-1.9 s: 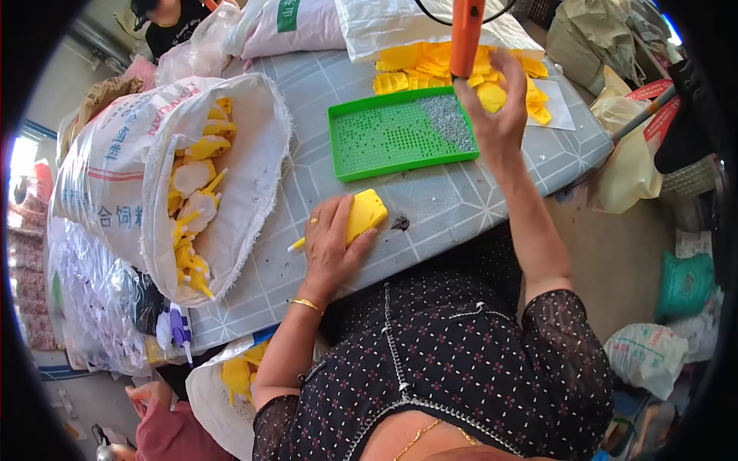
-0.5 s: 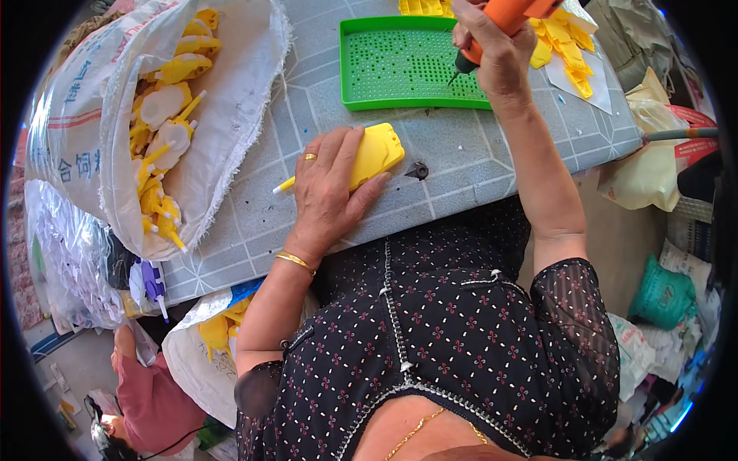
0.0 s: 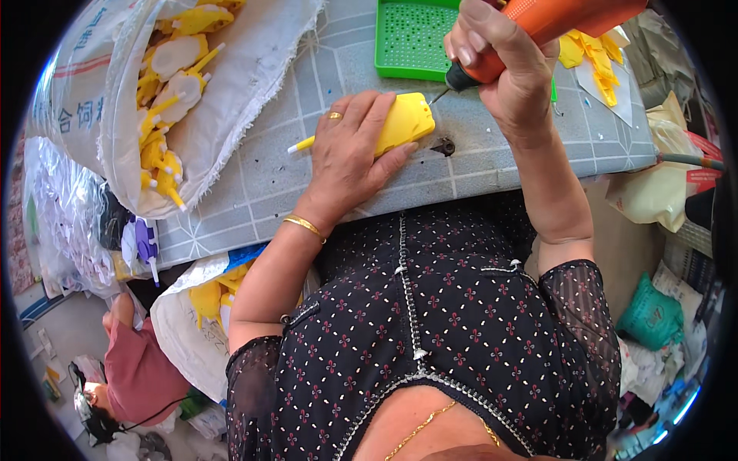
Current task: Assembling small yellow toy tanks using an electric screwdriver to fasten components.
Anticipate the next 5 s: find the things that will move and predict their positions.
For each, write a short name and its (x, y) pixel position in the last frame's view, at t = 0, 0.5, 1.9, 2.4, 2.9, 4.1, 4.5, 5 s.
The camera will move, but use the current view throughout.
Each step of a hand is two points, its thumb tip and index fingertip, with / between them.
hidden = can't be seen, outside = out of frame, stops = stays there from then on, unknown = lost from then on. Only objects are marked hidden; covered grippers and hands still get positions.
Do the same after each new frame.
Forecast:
orange electric screwdriver: (536, 23) (528, 26) outside outside stops
yellow toy with antenna: (392, 122) (394, 122) (322, 120) (253, 303) (270, 285) hidden hidden hidden
yellow toy with antenna: hidden hidden hidden hidden hidden hidden (194, 21) (252, 67)
yellow battery cover: hidden hidden hidden hidden hidden (351, 120) (379, 121) (364, 129)
left hand: (408, 147)/(392, 98) (409, 149)/(391, 97) (350, 148)/(325, 96) (260, 330)/(240, 302) (235, 266)/(206, 245) (358, 120)/(339, 92) (387, 126)/(354, 89) (329, 99)/(313, 86)
right hand: (473, 1)/outside (453, 17)/outside (523, 11)/outside (555, 37)/(566, 25) (589, 51)/(590, 36) (292, 27)/(283, 13) (202, 26)/(212, 10) (261, 5)/outside

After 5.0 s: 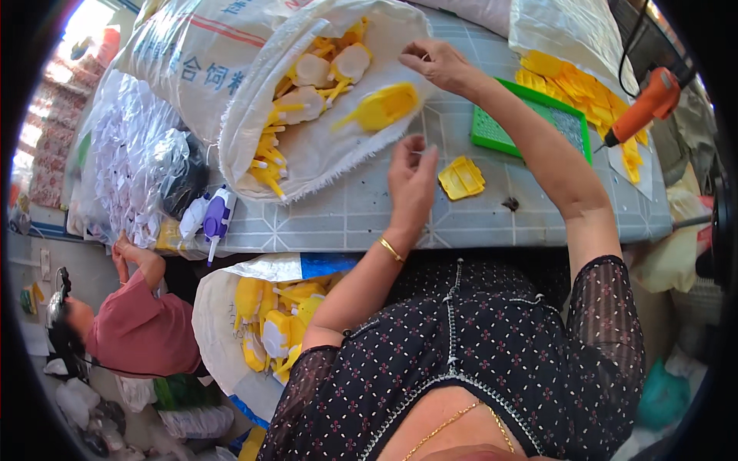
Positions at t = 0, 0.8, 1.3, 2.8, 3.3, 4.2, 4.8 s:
yellow toy with antenna: (384, 107) (362, 112) (401, 151) (438, 160) (440, 158) (421, 160) (429, 162)
yellow battery cover: (461, 179) (461, 179) (457, 186) (446, 140) (457, 139) (432, 149) (436, 147)
left hand: (438, 151)/(425, 138) (394, 140)/(378, 128) (378, 143)/(393, 128) (408, 138)/(436, 127) (405, 131)/(447, 127) (412, 128)/(438, 123) (420, 145)/(449, 139)
right hand: (399, 61)/(402, 56) (391, 106)/(384, 91) (451, 169)/(453, 144) (456, 152)/(455, 131) (470, 153)/(463, 134) (451, 166)/(439, 126) (456, 174)/(450, 124)

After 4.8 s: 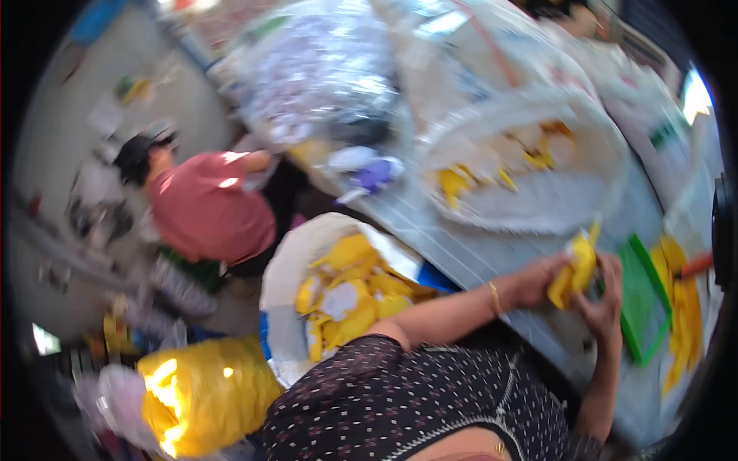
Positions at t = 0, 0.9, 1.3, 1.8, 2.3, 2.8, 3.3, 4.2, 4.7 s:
yellow toy with antenna: (573, 272) (577, 262) (578, 266) (577, 265) (584, 259) (578, 295) (579, 300) stops
yellow battery cover: (583, 265) (577, 278) (577, 280) (575, 279) (588, 276) (586, 305) (589, 307) stops
left hand: (573, 254)/(590, 264) (566, 234)/(587, 247) (566, 234)/(589, 249) (569, 239)/(588, 253) (581, 254)/(584, 251) (568, 316)/(586, 283) (573, 321)/(588, 286) stops
right hand: (577, 294)/(600, 255) (567, 304)/(589, 264) (567, 305)/(590, 266) (565, 303)/(585, 266) (575, 293)/(597, 259) (612, 304)/(619, 285) (669, 264)/(677, 259) unknown

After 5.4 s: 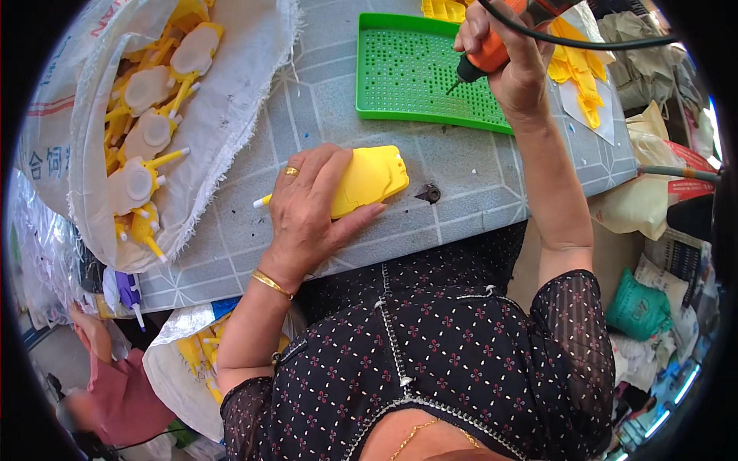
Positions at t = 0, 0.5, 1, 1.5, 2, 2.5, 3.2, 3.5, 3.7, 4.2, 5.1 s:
orange electric screwdriver: (498, 40) (515, 38) (512, 41) (519, 80) (499, 80) (518, 87) (566, 43) (602, 24) outside stops
yellow toy with antenna: (361, 180) (368, 176) (362, 178) (359, 182) (358, 181) (361, 182) (319, 189) (205, 377) (219, 366) (206, 383) hidden
yellow battery cover: (379, 174) (386, 172) (381, 172) (381, 172) (381, 171) (382, 172) (345, 166) (221, 361) (227, 357) hidden hidden
yellow toy with antenna: hidden hidden hidden hidden hidden hidden hidden hidden hidden (209, 36) (211, 133)
left hand: (374, 206)/(350, 154) (378, 205)/(355, 151) (376, 206)/(352, 148) (377, 202)/(354, 148) (378, 201)/(355, 148) (378, 202)/(357, 149) (352, 205)/(320, 147) (236, 386)/(206, 338) (243, 376)/(218, 352) (199, 312)/(180, 277) (182, 121)/(204, 99)
right hand: (489, 3)/outside (523, 35)/(511, 12) (519, 11)/outside (563, 41)/(491, 20) (507, 72)/(461, 44) (498, 105)/(456, 74) (551, 54)/(506, 12) (490, 90)/(525, 40) (238, 62)/(210, 33) (229, 38)/(219, 24) (222, 115)/(231, 99)

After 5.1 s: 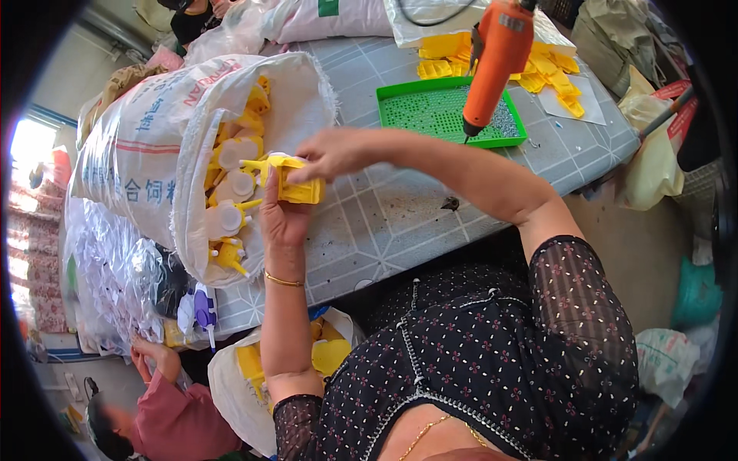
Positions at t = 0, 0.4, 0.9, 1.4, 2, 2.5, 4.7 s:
yellow toy with antenna: (291, 180) (340, 166) (367, 187) (374, 188) (376, 192) (370, 189) (368, 183)
yellow battery cover: hidden (433, 57) (380, 108) (377, 208) (382, 204) (380, 202) (379, 196)
left hand: (269, 170)/(282, 158) (297, 180)/(324, 154) (331, 175)/(360, 152) (336, 171)/(368, 155) (346, 172)/(369, 161) (364, 180)/(350, 157) (368, 176)/(349, 157)
right hand: (299, 165)/(303, 157) (434, 66)/(441, 55) (382, 111)/(379, 94) (400, 230)/(366, 196) (403, 228)/(379, 196) (401, 224)/(380, 192) (390, 218)/(383, 175)

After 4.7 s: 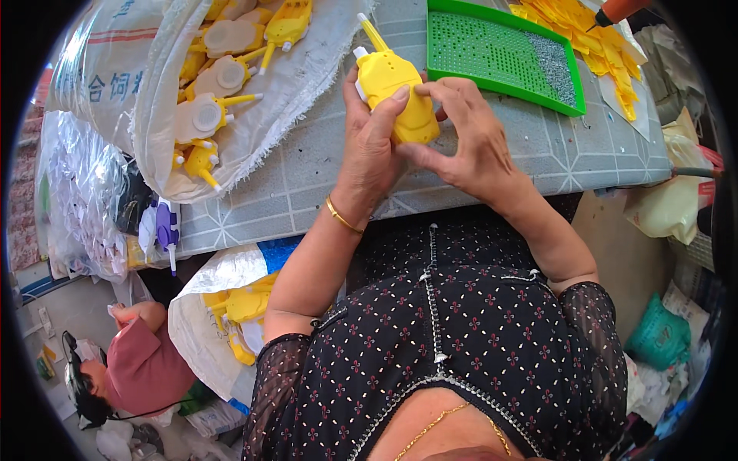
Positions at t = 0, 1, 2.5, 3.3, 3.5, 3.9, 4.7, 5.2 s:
orange electric screwdriver: (620, 9) (620, 9) (536, 4) (541, 8) (541, 9) (536, 10) (560, 22) (543, 24)
yellow toy with antenna: (395, 97) (427, 116) (433, 115) stops
yellow battery cover: (407, 115) (445, 113) stops
left hand: (402, 87)/(376, 61) (445, 138)/(435, 93) (448, 140)/(442, 92) stops
right hand: (413, 146)/(419, 91) (523, 117)/(545, 86) outside outside/(510, 5) outside/(510, 11) outside (523, 10)/outside (508, 15)/(501, 9)

